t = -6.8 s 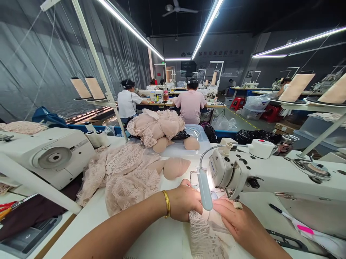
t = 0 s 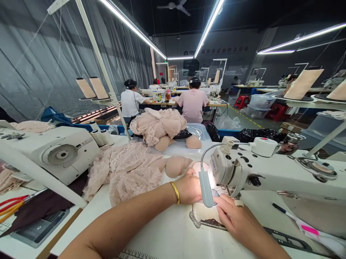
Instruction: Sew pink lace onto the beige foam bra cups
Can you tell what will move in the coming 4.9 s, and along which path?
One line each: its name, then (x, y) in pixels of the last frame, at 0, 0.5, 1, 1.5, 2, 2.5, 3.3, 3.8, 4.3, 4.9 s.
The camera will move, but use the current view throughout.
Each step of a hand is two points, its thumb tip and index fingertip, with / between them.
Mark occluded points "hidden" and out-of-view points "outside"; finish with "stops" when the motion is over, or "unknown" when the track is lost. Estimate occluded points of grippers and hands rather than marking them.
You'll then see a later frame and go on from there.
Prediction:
beige foam bra cup covered with pink lace: (208, 186) (199, 172) stops
pink lace piece: hidden (137, 203) (147, 231) outside outside (171, 258) (180, 247) outside outside (190, 207)
beige foam bra cup: (177, 166) (177, 166) (177, 166) (177, 166) (177, 166) (177, 166) (174, 170) (169, 255) (183, 245) (190, 206)
left hand: (203, 193)/(199, 194) outside/(178, 251) outside outside (168, 241)/(167, 232) (171, 245)/(165, 237) (163, 175)/(167, 165) outside/(197, 212) outside/(163, 249) (188, 231)/(183, 228)

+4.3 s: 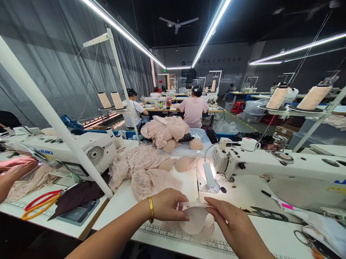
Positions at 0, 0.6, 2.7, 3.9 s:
pink lace piece: (195, 223) (197, 192) (209, 188) (210, 186)
beige foam bra cup: (194, 218) (197, 194) (209, 189) (210, 186)
left hand: (189, 223)/(181, 216) (197, 209)/(193, 207) (208, 192)/(208, 191) (205, 184)/(204, 183)
right hand: (213, 208)/(205, 199) (211, 199)/(204, 202) (221, 193)/(218, 199) (220, 192)/(218, 198)

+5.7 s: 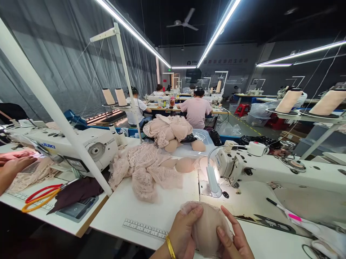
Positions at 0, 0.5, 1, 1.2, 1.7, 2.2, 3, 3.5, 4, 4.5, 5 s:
pink lace piece: (208, 227) (209, 224) (218, 227) (216, 218) (223, 215) (224, 215) (219, 209) (218, 207) (218, 202) (218, 200) (214, 191)
beige foam bra cup: (208, 231) (209, 228) (218, 230) (214, 216) (219, 211) (221, 212) (217, 205) (216, 203) (217, 200) (217, 198) (214, 196)
left hand: (201, 206)/(204, 209) (209, 205)/(210, 206) outside/(210, 254) (210, 235)/(202, 227) (215, 220)/(217, 226) (214, 219)/(220, 223) (206, 204)/(206, 204) (198, 197)/(201, 198) (200, 194)/(205, 195) (199, 196)/(205, 196) (207, 203)/(202, 195)

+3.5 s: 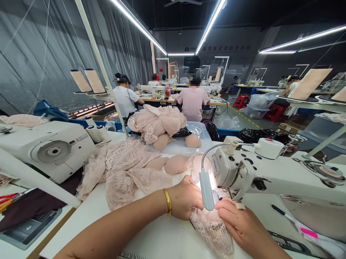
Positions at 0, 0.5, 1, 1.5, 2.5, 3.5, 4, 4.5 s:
pink lace piece: (212, 223) (213, 216) (213, 213) (208, 200) (209, 199) (208, 196) stops
beige foam bra cup: (211, 217) (212, 212) (211, 210) (208, 206) (211, 211) (210, 205) (210, 202) (210, 202)
left hand: (188, 208)/(191, 210) (192, 204)/(197, 205) (190, 206)/(197, 207) (199, 217)/(194, 205) (195, 212)/(201, 216) (193, 201)/(202, 206) stops
right hand: (225, 213)/(225, 224) (229, 207)/(223, 211) (229, 205)/(220, 204) (216, 215)/(209, 210) (223, 211)/(215, 211) (220, 205)/(211, 195) (226, 200)/(218, 199) (225, 202)/(219, 198)

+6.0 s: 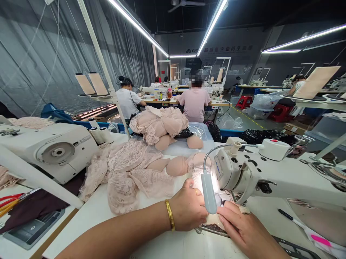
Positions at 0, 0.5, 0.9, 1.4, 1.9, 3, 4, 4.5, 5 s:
beige foam bra cup covered with pink lace: (198, 160) (198, 160) (194, 163) (184, 187) (185, 189) (194, 193) (192, 193) (187, 240) hidden
pink lace piece: (204, 183) (202, 179) (200, 176) (195, 172) (195, 172) (195, 172) (196, 170) (189, 188) outside
beige foam bra cup: (205, 186) (202, 181) (200, 177) (195, 174) (195, 174) (195, 174) (196, 172) (189, 190) outside
black thread snips: (294, 250) (294, 250) (294, 250) (294, 250) (294, 250) (294, 250) (294, 250) outside outside
right hand: (222, 216)/(217, 221) (223, 209)/(214, 199) (222, 206)/(214, 198) (225, 205)/(216, 201) (228, 205)/(223, 214) (226, 205)/(217, 202) (240, 214)/(231, 215) unknown

